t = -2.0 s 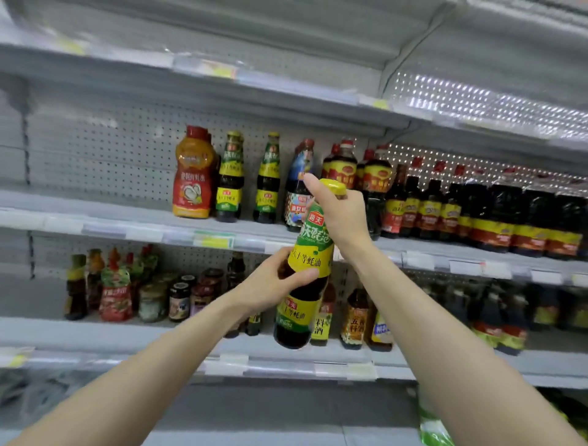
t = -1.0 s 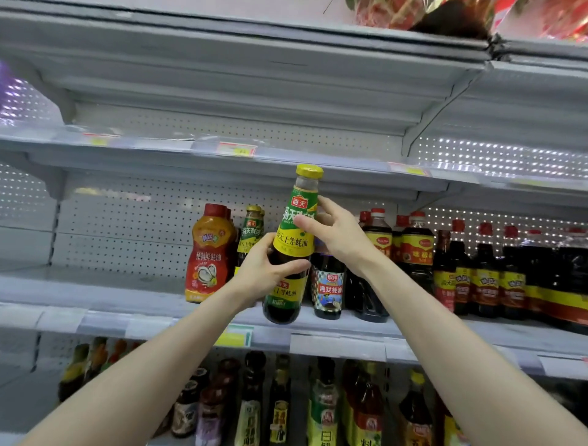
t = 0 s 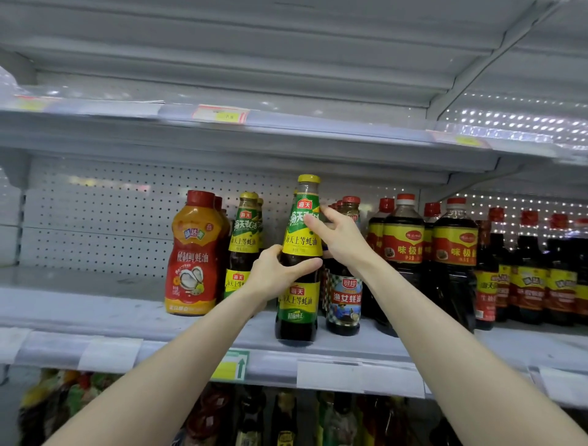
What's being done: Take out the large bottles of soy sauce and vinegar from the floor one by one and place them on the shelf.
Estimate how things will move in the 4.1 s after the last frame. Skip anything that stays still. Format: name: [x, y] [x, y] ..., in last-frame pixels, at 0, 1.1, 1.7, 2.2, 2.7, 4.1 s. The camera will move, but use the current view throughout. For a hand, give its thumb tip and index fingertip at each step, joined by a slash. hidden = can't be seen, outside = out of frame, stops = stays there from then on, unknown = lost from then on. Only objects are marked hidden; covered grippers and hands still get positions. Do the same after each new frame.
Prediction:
left hand: [318, 258]/[303, 252] [305, 267]/[299, 248] [290, 270]/[280, 249] [289, 267]/[282, 250] stops
right hand: [306, 215]/[305, 205] [314, 250]/[309, 233] [314, 262]/[315, 248] [313, 259]/[315, 248] stops

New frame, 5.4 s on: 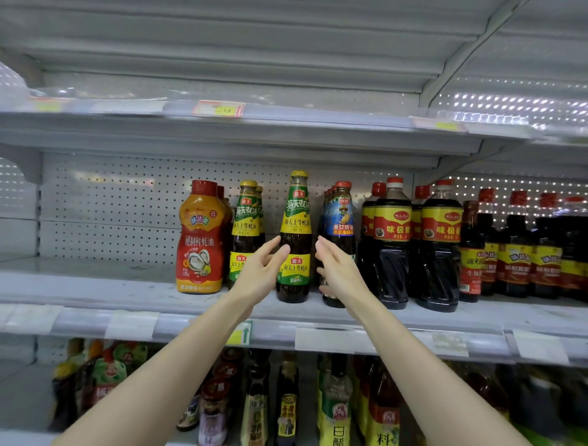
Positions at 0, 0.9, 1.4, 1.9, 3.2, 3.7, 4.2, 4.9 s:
left hand: [288, 244]/[280, 231] outside outside outside outside outside outside outside
right hand: [319, 240]/[319, 233] outside outside outside outside outside outside outside

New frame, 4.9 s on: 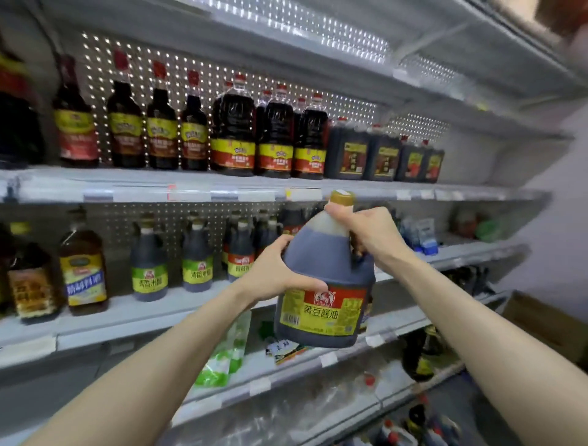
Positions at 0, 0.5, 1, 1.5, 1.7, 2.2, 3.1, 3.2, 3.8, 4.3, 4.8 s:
soy sauce jug with gold cap: [325, 278] [415, 248] [422, 239] [386, 239] [377, 242] [353, 244] [343, 245] [343, 245] [336, 242] [330, 239] [323, 235]
left hand: [323, 287]/[308, 245] [430, 256]/[398, 222] [443, 240]/[417, 218] [404, 239]/[384, 222] [395, 242]/[376, 227] [372, 242]/[353, 230] [360, 235]/[344, 230] [361, 236]/[344, 231] [356, 235]/[342, 234] [350, 232]/[334, 229] [344, 229]/[330, 224]
right hand: [323, 201]/[349, 231] [426, 188]/[423, 209] [440, 192]/[435, 203] [403, 208]/[398, 212] [393, 214]/[388, 218] [367, 218]/[363, 217] [369, 232]/[369, 228] [370, 232]/[369, 228] [367, 231]/[366, 228] [362, 229]/[361, 224] [355, 225]/[355, 221]

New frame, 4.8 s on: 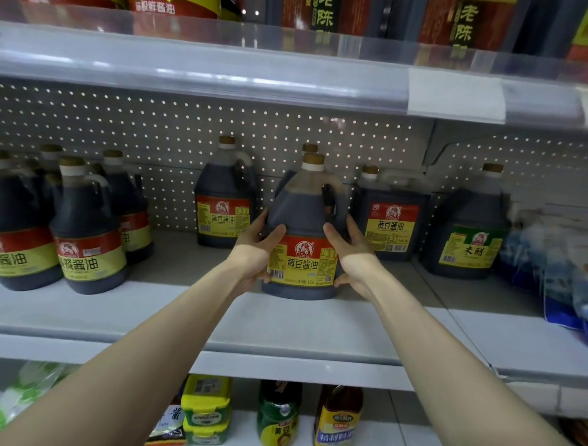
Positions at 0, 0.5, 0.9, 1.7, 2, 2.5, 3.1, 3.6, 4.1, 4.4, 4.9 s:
soy sauce jug with gold cap: [304, 235] [303, 228] [304, 224] [304, 221] [305, 220] [314, 214] stops
left hand: [284, 226]/[266, 209] [284, 218]/[267, 203] [284, 215]/[275, 201] [284, 212]/[278, 198] [286, 212]/[281, 199] [266, 268]/[252, 254] outside outside outside outside outside
right hand: [325, 223]/[348, 214] [325, 219]/[346, 209] [325, 216]/[343, 205] [324, 212]/[341, 203] [325, 213]/[342, 204] [319, 250]/[323, 240] outside outside outside outside outside

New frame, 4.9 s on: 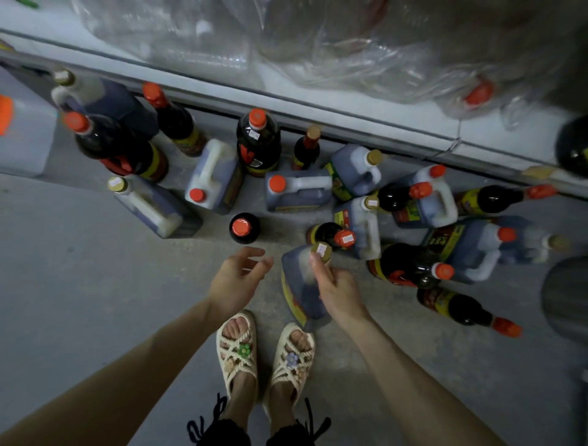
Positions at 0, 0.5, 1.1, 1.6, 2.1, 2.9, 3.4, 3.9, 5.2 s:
left hand: [269, 255]/[267, 252] [490, 83]/[420, 55] unknown

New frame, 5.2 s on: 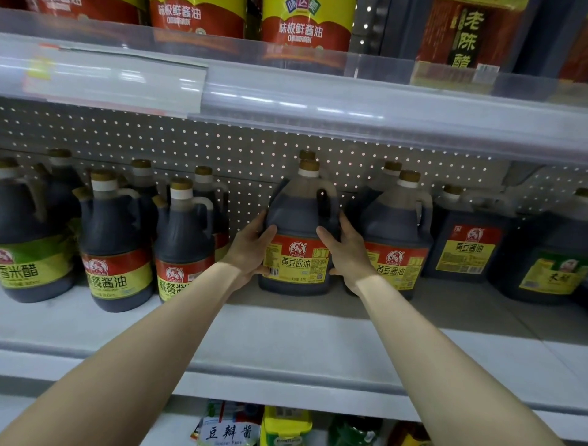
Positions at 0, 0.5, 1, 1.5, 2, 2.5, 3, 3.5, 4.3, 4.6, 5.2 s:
soy sauce jug with gold cap: [300, 234] [299, 230] [298, 229] [295, 221] [277, 265] stops
left hand: [272, 226]/[269, 209] [275, 222]/[272, 206] [275, 222]/[272, 204] [276, 232]/[272, 223] [256, 399]/[249, 364] outside outside outside outside outside unknown
right hand: [317, 224]/[339, 209] [318, 223]/[338, 207] [316, 221]/[337, 205] [322, 231]/[336, 217] [310, 379]/[315, 367] outside outside outside outside outside unknown

